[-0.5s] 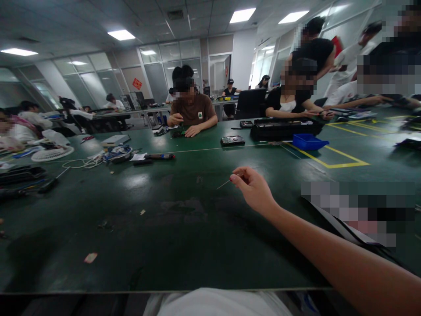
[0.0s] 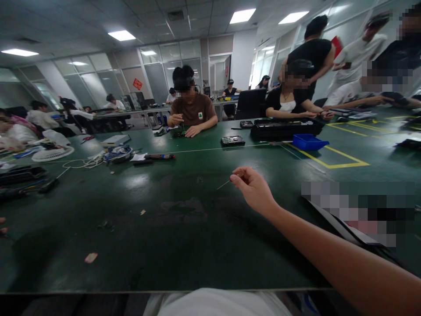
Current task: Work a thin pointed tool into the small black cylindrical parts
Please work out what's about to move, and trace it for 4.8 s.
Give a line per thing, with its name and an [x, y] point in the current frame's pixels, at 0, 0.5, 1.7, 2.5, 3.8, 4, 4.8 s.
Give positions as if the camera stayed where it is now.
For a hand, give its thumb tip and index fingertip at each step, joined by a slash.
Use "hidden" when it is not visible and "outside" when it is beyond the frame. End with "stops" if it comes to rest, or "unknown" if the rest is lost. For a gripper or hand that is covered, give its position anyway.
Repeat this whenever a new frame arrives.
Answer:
thin red-handled screwdriver: [230, 180] [229, 181] [229, 179] [224, 187] [224, 185] [231, 180] [227, 187]
black cylinder with silver rim: hidden [67, 192] [206, 191] stops
right hand: [231, 176]/[232, 175] [231, 177]/[232, 175] [235, 175]/[233, 173] [226, 186]/[232, 189] [227, 183]/[227, 182] [236, 171]/[233, 177] [226, 182]/[237, 192]

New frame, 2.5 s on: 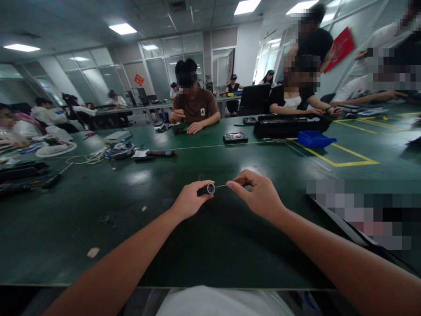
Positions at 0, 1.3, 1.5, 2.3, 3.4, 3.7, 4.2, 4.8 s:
thin red-handled screwdriver: [226, 184] [226, 183] [234, 178] [229, 185] stops
right hand: [229, 183]/[235, 187] [230, 181]/[229, 180] [239, 168]/[236, 174] [228, 179]/[240, 189] [231, 182]/[224, 176] [230, 182]/[225, 182] [232, 180]/[226, 174] [231, 180]/[226, 175]

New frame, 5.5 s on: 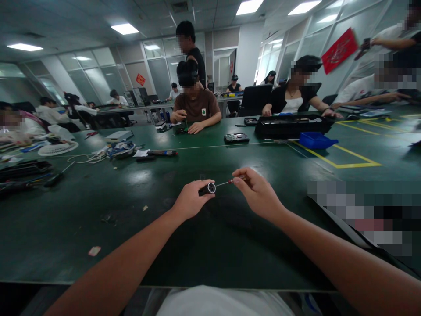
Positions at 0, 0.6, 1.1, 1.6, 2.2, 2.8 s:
thin red-handled screwdriver: [230, 182] [235, 179] [233, 181] [234, 182] [234, 174] [234, 173]
black cylinder with silver rim: [209, 188] [211, 188] [211, 191] [210, 191] [204, 180] hidden
small dark round insert: hidden hidden hidden [219, 192] [222, 203] [220, 201]
left hand: [213, 195]/[215, 182] [214, 195]/[217, 182] [215, 196]/[218, 183] [214, 197]/[217, 185] [209, 185]/[209, 174] [223, 206]/[227, 201]
right hand: [235, 178]/[232, 176] [242, 169]/[239, 175] [237, 176]/[235, 180] stops

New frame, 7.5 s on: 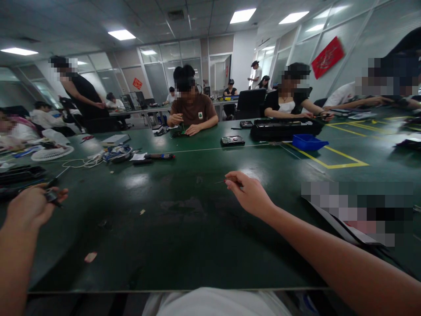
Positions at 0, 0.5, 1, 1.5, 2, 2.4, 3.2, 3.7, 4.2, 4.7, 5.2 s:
thin red-handled screwdriver: [226, 181] [227, 182] [231, 180] [230, 181] [225, 186] [225, 183] [227, 188] stops
black cylinder with silver rim: [51, 197] [159, 172] [206, 184] [209, 189] [207, 189] [205, 187] [207, 190] stops
left hand: [59, 192]/[61, 183] [162, 165]/[168, 157] [213, 191]/[213, 180] [215, 198]/[218, 186] [213, 196]/[216, 183] [209, 194]/[212, 182] [213, 197]/[215, 186] stops
right hand: [228, 181]/[225, 178] [229, 180]/[226, 177] [232, 177]/[230, 174] [237, 177]/[234, 175] [227, 184]/[236, 189] [228, 184]/[226, 184] [229, 183]/[225, 179] [229, 184]/[224, 178] [229, 185]/[223, 177] [227, 188]/[222, 185] [229, 185]/[224, 181]

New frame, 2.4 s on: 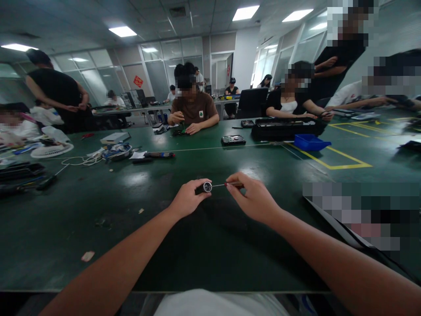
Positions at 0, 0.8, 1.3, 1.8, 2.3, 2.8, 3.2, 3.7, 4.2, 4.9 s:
right hand: [229, 184]/[226, 184] [230, 183]/[225, 179] [230, 184]/[224, 178] [230, 186]/[224, 177] [228, 188]/[223, 185] [229, 185]/[224, 181] [230, 183]/[226, 182] [236, 171]/[233, 178] [232, 174]/[230, 179] [228, 183]/[225, 187]

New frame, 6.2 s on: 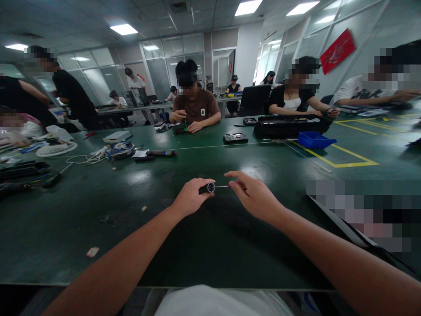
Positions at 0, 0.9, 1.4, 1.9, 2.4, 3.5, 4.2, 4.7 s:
thin red-handled screwdriver: [229, 186] [230, 186] [230, 185] [230, 183] [230, 183] [236, 177] stops
black cylinder with silver rim: [208, 188] [208, 187] [207, 186] [209, 188] [207, 188] [208, 184] [207, 186] [198, 177]
left hand: [212, 193]/[215, 182] [212, 193]/[216, 181] [212, 192]/[215, 181] [213, 194]/[216, 183] [212, 194]/[216, 182] [212, 191]/[216, 180] [212, 192]/[213, 183] [205, 177]/[204, 173]
right hand: [230, 183]/[224, 176] [233, 180]/[228, 174] [233, 180]/[228, 175] [232, 181]/[228, 176] [232, 182]/[226, 173] [242, 166]/[239, 173] [240, 169]/[238, 174] [239, 170]/[237, 170]

